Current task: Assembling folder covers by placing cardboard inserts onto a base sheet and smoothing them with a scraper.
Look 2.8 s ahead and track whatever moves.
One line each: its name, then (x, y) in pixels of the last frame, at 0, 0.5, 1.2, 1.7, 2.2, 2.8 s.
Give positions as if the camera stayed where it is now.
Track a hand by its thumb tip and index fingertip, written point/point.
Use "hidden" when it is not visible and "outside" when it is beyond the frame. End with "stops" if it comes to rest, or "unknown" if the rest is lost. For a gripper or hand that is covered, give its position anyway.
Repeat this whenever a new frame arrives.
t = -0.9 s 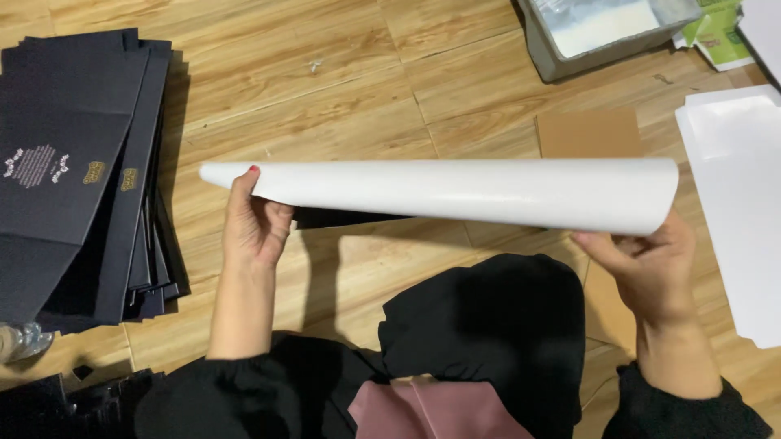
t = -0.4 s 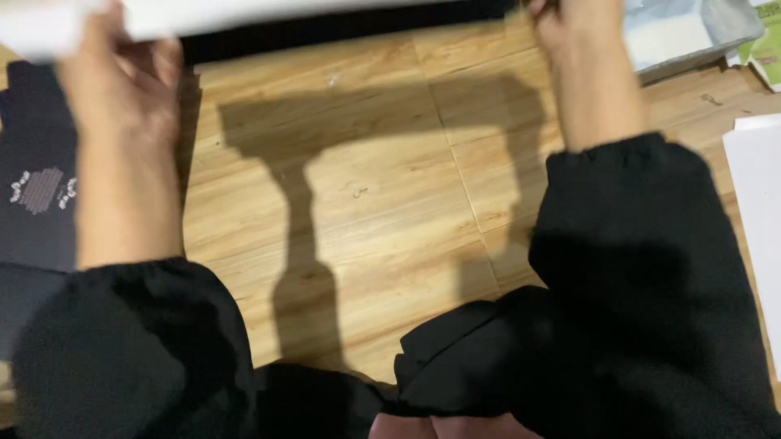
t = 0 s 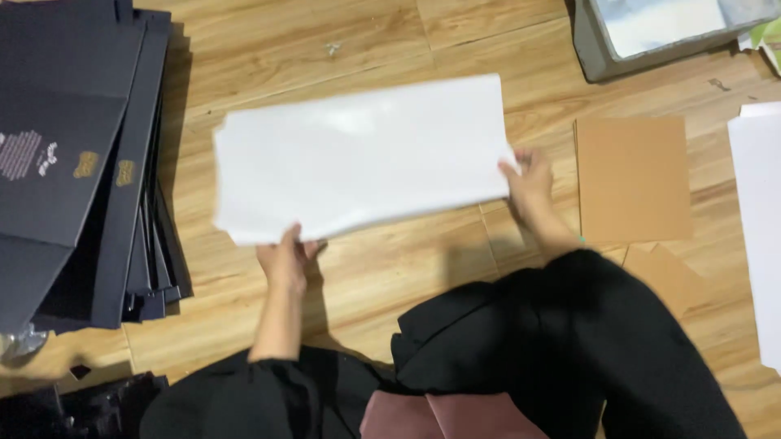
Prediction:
glossy white base sheet: (364, 159) (369, 210) stops
brown cardboard insert: (633, 178) (633, 178) (633, 178) (638, 182) (632, 181) (704, 127)
left hand: (296, 217)/(279, 221) (300, 291)/(216, 307) (375, 275)/(365, 259) (353, 279)/(353, 246) (341, 274)/(343, 264) (330, 269)/(335, 263)
right hand: (493, 163)/(511, 153) (510, 214)/(520, 193) (505, 254)/(516, 218) (622, 204)/(719, 186) (632, 208)/(685, 210) (748, 162)/outside

